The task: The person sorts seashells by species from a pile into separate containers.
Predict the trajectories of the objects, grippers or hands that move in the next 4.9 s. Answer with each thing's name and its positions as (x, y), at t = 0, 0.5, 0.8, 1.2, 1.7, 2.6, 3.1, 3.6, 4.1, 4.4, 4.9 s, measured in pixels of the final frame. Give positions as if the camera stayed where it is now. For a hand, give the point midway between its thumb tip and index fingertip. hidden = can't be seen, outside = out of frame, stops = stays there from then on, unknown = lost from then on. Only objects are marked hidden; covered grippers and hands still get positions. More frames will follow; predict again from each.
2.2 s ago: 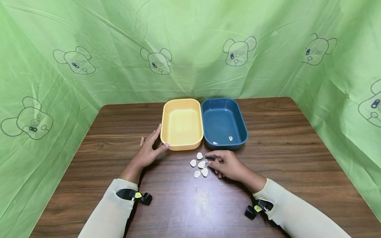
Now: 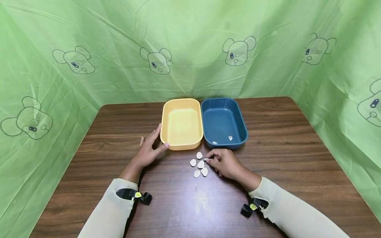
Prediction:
small white seashell: (206, 159) (207, 159) (207, 157) (207, 157) (207, 153) (213, 145) (218, 139) (220, 133) (221, 129) hidden hidden
right hand: (205, 163) (206, 161) (206, 160) (206, 160) (207, 156) (213, 148) (218, 141) (220, 134) (222, 126) (222, 125) (218, 130)

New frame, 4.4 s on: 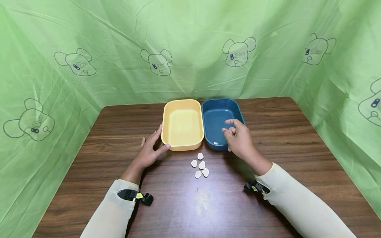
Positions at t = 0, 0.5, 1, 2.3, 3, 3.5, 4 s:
right hand: (223, 125) (219, 130) (211, 140) (201, 156) stops

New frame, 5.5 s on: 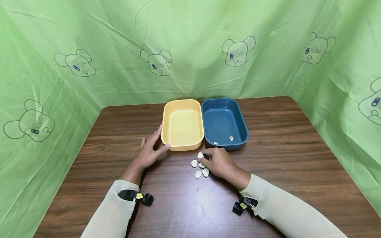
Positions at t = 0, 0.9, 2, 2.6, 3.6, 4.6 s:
rounded white seashell: (200, 155) (201, 154) (199, 152) (199, 142) (191, 128) hidden
right hand: (198, 158) (202, 161) (199, 157) (198, 146) (189, 130) (188, 117)

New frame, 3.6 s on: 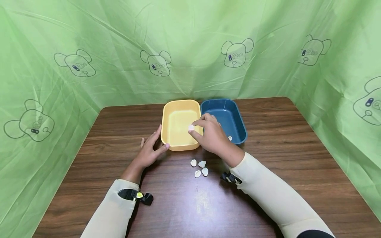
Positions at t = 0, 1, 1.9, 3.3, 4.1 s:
right hand: (189, 129) (188, 117) (191, 126) (200, 159) (204, 167)

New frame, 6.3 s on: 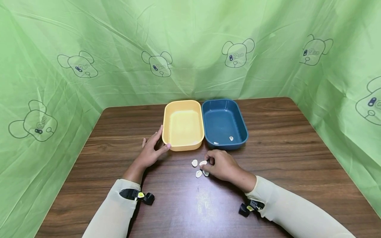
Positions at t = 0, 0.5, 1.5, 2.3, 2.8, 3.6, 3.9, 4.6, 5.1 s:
large white seashell: (203, 163) (203, 162) (202, 160) (199, 158) (197, 154) (192, 139) (190, 134) (193, 134) (195, 134)
right hand: (203, 166) (202, 166) (201, 164) (198, 162) (196, 157) (190, 142) (189, 136) (187, 122) (191, 123)

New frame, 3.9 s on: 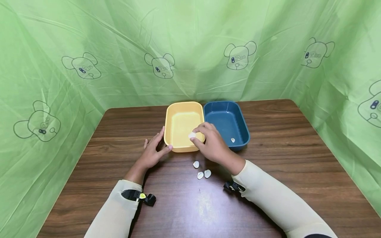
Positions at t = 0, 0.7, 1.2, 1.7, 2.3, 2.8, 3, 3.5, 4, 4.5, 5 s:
right hand: (191, 137) (189, 123) (193, 124) (192, 130) (193, 140) (195, 148) (196, 151) (197, 160) (196, 164) stops

